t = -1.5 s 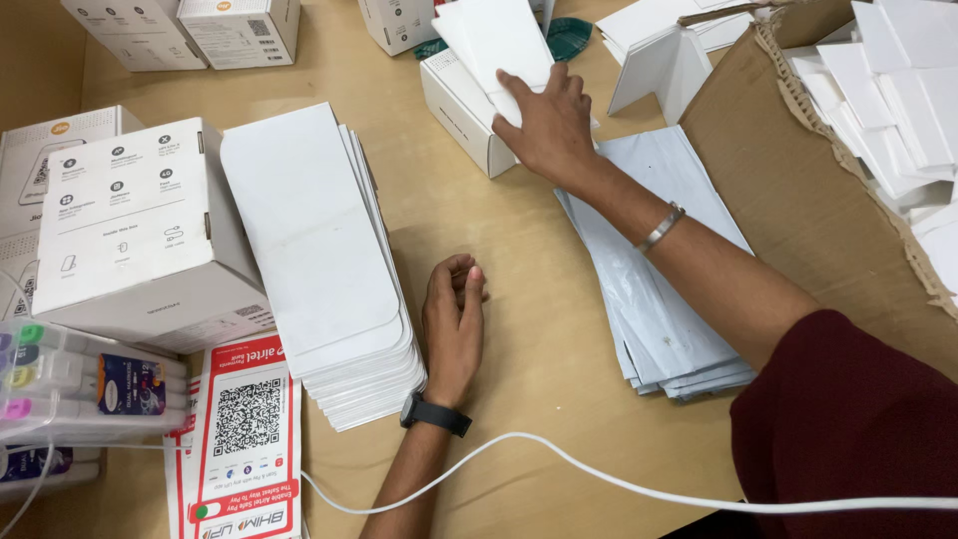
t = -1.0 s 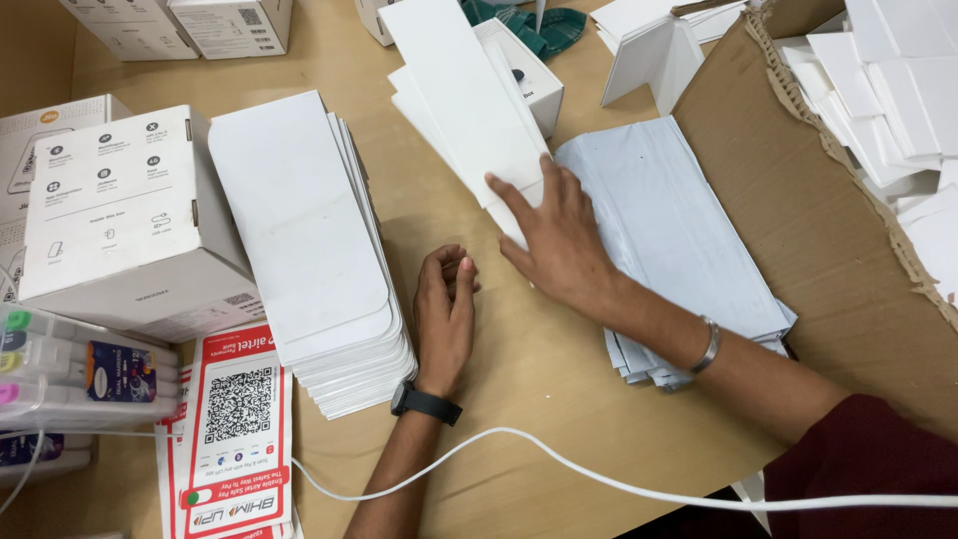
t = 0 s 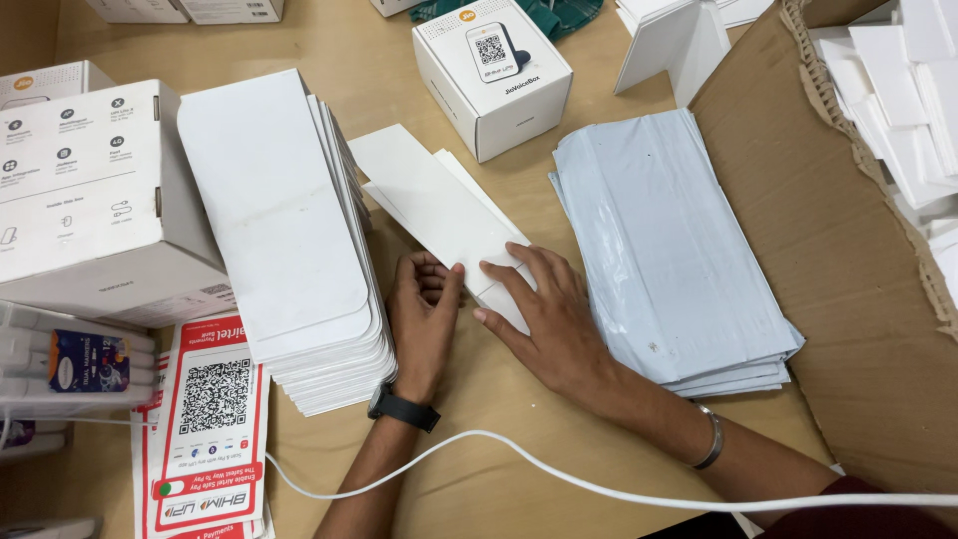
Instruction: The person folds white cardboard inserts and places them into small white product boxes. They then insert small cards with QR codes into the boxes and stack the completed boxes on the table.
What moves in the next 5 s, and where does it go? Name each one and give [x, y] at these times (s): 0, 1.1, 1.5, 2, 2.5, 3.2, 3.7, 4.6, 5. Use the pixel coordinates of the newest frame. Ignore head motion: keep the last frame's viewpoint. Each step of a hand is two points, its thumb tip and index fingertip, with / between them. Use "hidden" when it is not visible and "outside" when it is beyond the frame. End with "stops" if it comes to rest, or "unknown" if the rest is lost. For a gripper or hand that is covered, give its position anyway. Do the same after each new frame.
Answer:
white cardboard insert: [446, 217] [461, 217] [433, 179] [669, 64] hidden hidden hidden hidden hidden
white cardboard insert: hidden [518, 248] [518, 248] [518, 248] [518, 248] [518, 248] [487, 248] stops
left hand: [461, 267]/[444, 263] [455, 272]/[453, 291] [433, 275]/[439, 282] [457, 271]/[464, 265] [462, 266]/[467, 262] [450, 263]/[451, 258] [449, 264]/[452, 259] [449, 264]/[460, 267] [447, 264]/[461, 270]
right hand: [481, 315]/[486, 267] [487, 301]/[510, 243] [494, 290]/[488, 278] [629, 190]/[638, 166] [649, 172]/[647, 163] [498, 327]/[522, 239] [503, 322]/[524, 233] [507, 315]/[534, 234] [513, 300]/[531, 229]

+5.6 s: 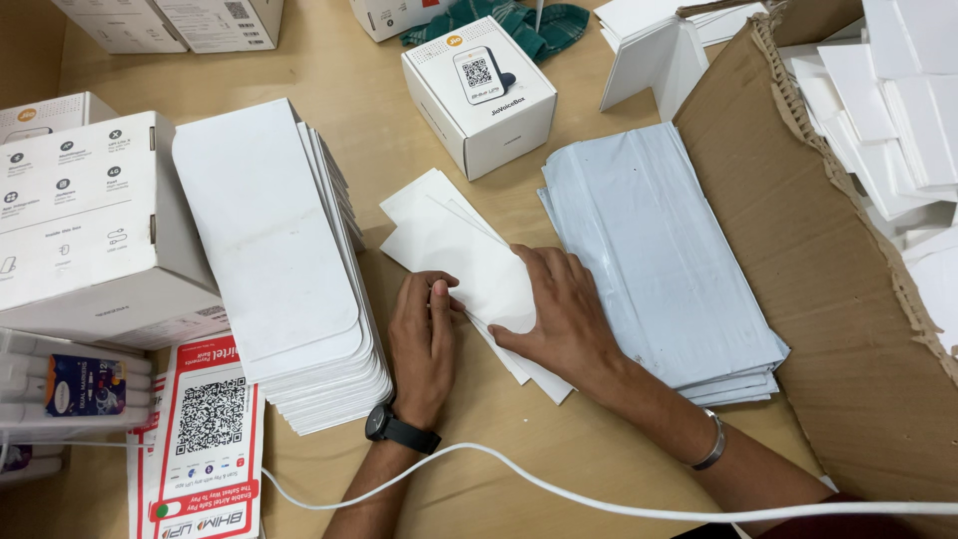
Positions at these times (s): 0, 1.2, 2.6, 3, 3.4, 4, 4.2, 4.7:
white cardboard insert: [467, 279] [466, 329] [462, 281] [465, 280] [467, 275] [442, 262] [437, 273] [452, 303]
white cardboard insert: hidden [471, 257] hidden hidden hidden hidden hidden [504, 275]
left hand: [440, 281]/[455, 288] [441, 282]/[456, 295] [438, 283]/[454, 292] [438, 281]/[454, 292] [438, 281]/[453, 291] [453, 288]/[450, 288] [432, 292]/[435, 285] [415, 295]/[424, 321]
right hand: [497, 331]/[517, 246] [470, 353]/[491, 254] [490, 340]/[510, 255] [492, 347]/[510, 254] [492, 343]/[509, 248] [486, 308]/[498, 240] [518, 283]/[515, 236] [501, 332]/[512, 251]

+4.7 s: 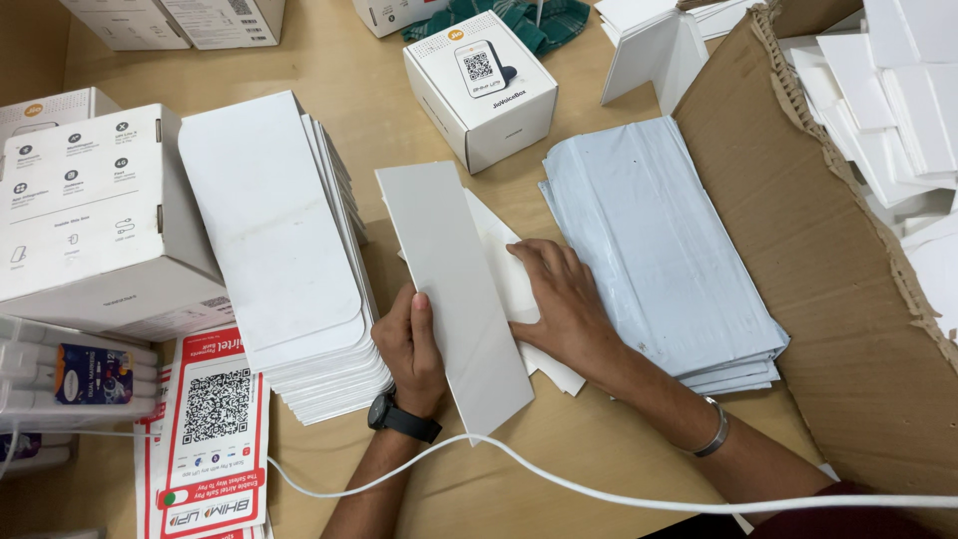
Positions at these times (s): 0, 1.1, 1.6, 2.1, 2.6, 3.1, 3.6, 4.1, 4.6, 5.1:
white cardboard insert: [454, 296] [451, 295] [459, 288] [466, 290] [463, 283] [455, 275] stops
white cardboard insert: [506, 269] [505, 269] [512, 243] [510, 244] [508, 253] [510, 277] [514, 275] [522, 308] [539, 235] [578, 214]
left hand: [417, 289]/[426, 315] [409, 289]/[421, 318] [419, 285]/[429, 304] [422, 279]/[433, 301] [414, 274]/[434, 286] [408, 273]/[429, 275] [407, 273]/[431, 278] [409, 271]/[424, 294] [409, 271]/[427, 289] [407, 272]/[428, 286]
right hand: [503, 327]/[514, 245] [505, 317]/[529, 232] [511, 302]/[541, 230] [516, 294]/[537, 230] [515, 296]/[535, 235] [499, 315]/[528, 237] [498, 313]/[541, 229] [498, 320]/[528, 237] [565, 231]/[569, 220] [610, 218]/[608, 202]

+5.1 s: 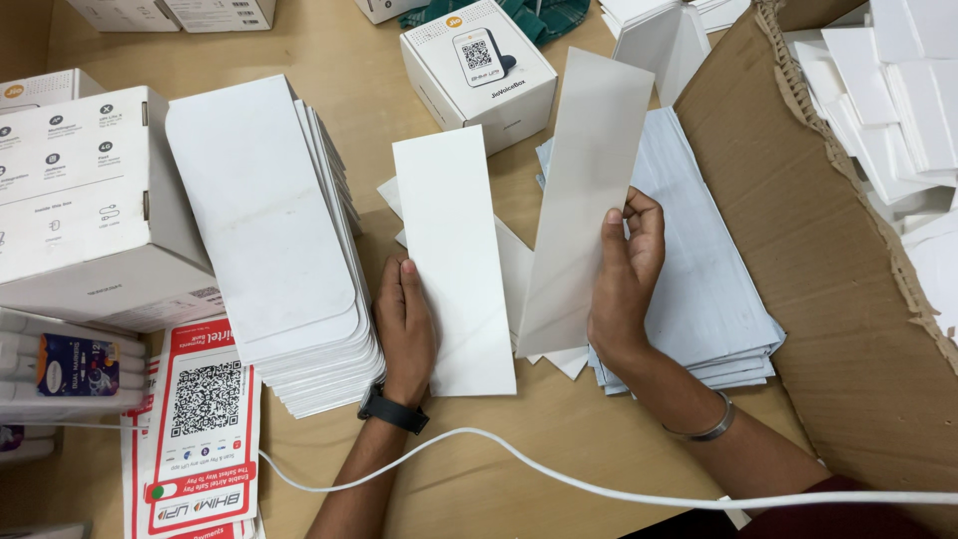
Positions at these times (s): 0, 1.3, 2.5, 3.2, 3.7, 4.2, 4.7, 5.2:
white cardboard insert: [454, 262] [456, 178] [414, 190] [625, 89] hidden hidden hidden hidden
white cardboard insert: [581, 207] [458, 188] [410, 200] [617, 92] hidden hidden hidden hidden
white cardboard insert: [512, 284] [512, 284] [512, 284] [512, 284] [512, 284] [493, 279] [490, 282] [486, 269]
left hand: [407, 263]/[428, 277] [448, 281]/[429, 258] [427, 280]/[406, 256] [458, 274]/[425, 230] [465, 272]/[436, 231] [445, 265]/[428, 238] [439, 263]/[419, 239] [435, 261]/[421, 242]
right hand: [614, 211]/[611, 195] [493, 286]/[491, 253] [479, 312]/[471, 273] [542, 228]/[532, 221] [748, 140]/[802, 120] [486, 329]/[514, 234] [509, 294]/[522, 228] [498, 329]/[507, 244]

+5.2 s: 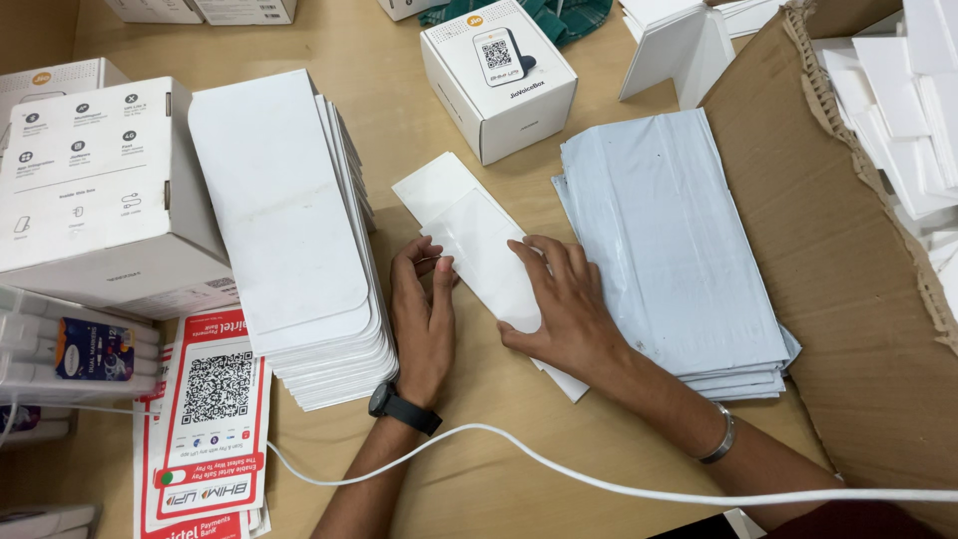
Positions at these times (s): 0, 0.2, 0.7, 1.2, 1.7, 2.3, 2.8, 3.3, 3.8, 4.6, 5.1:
white cardboard insert: [494, 269] [492, 263] [494, 242] [464, 264] [460, 277] [459, 278] [461, 279] [460, 280] [461, 283] [461, 284] [453, 301]
white cardboard insert: hidden hidden [454, 242] [487, 252] [517, 260] [519, 260] [521, 260] [516, 243] [507, 213] [508, 202] [483, 243]
left hand: [443, 260]/[431, 240] [447, 262]/[434, 241] [457, 262]/[428, 241] [437, 262]/[445, 250] [417, 257]/[437, 281] [416, 257]/[440, 280] [417, 258]/[441, 279] [418, 259]/[440, 282] [419, 259]/[430, 270] [421, 258]/[427, 263] [432, 257]/[428, 262]
right hand: [504, 330]/[517, 245] [505, 328]/[517, 241] [505, 316]/[523, 226] [530, 271]/[526, 235] [510, 321]/[528, 237] [505, 321]/[530, 236] [507, 318]/[535, 230] [521, 275]/[526, 240] [536, 261]/[536, 231] [545, 252]/[547, 220] [500, 305]/[494, 278]

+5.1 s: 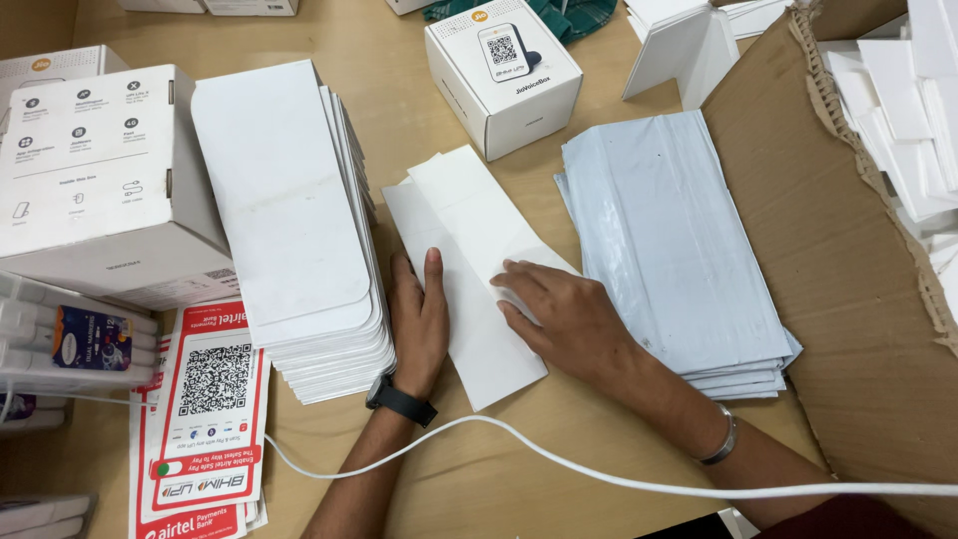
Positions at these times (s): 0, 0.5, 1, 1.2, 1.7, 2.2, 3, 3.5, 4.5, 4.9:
white cardboard insert: [457, 296] [447, 296] [463, 278] [457, 250] [553, 223] [536, 228] [526, 187] [561, 148] hidden hidden
white cardboard insert: [486, 240] [481, 251] [455, 228] [443, 212] [556, 212] [536, 223] [526, 187] [561, 148] hidden hidden
white cardboard insert: [528, 257] [528, 257] [528, 257] [528, 257] [528, 257] [528, 257] [528, 257] [528, 257] [528, 257] [476, 250]
left hand: [435, 253]/[429, 258] [457, 266]/[424, 238] [473, 272]/[440, 244] [476, 277]/[436, 253] [484, 282]/[482, 261] [488, 281]/[481, 260] [459, 273]/[461, 261] [453, 262]/[446, 240] stops
right hand: [504, 301]/[498, 274] [510, 288]/[522, 235] [502, 300]/[504, 243] [504, 299]/[490, 259] [534, 271]/[536, 239] [524, 279]/[524, 251] [498, 316]/[503, 307] [516, 276]/[503, 281] [523, 276]/[533, 211] [502, 306]/[518, 220]

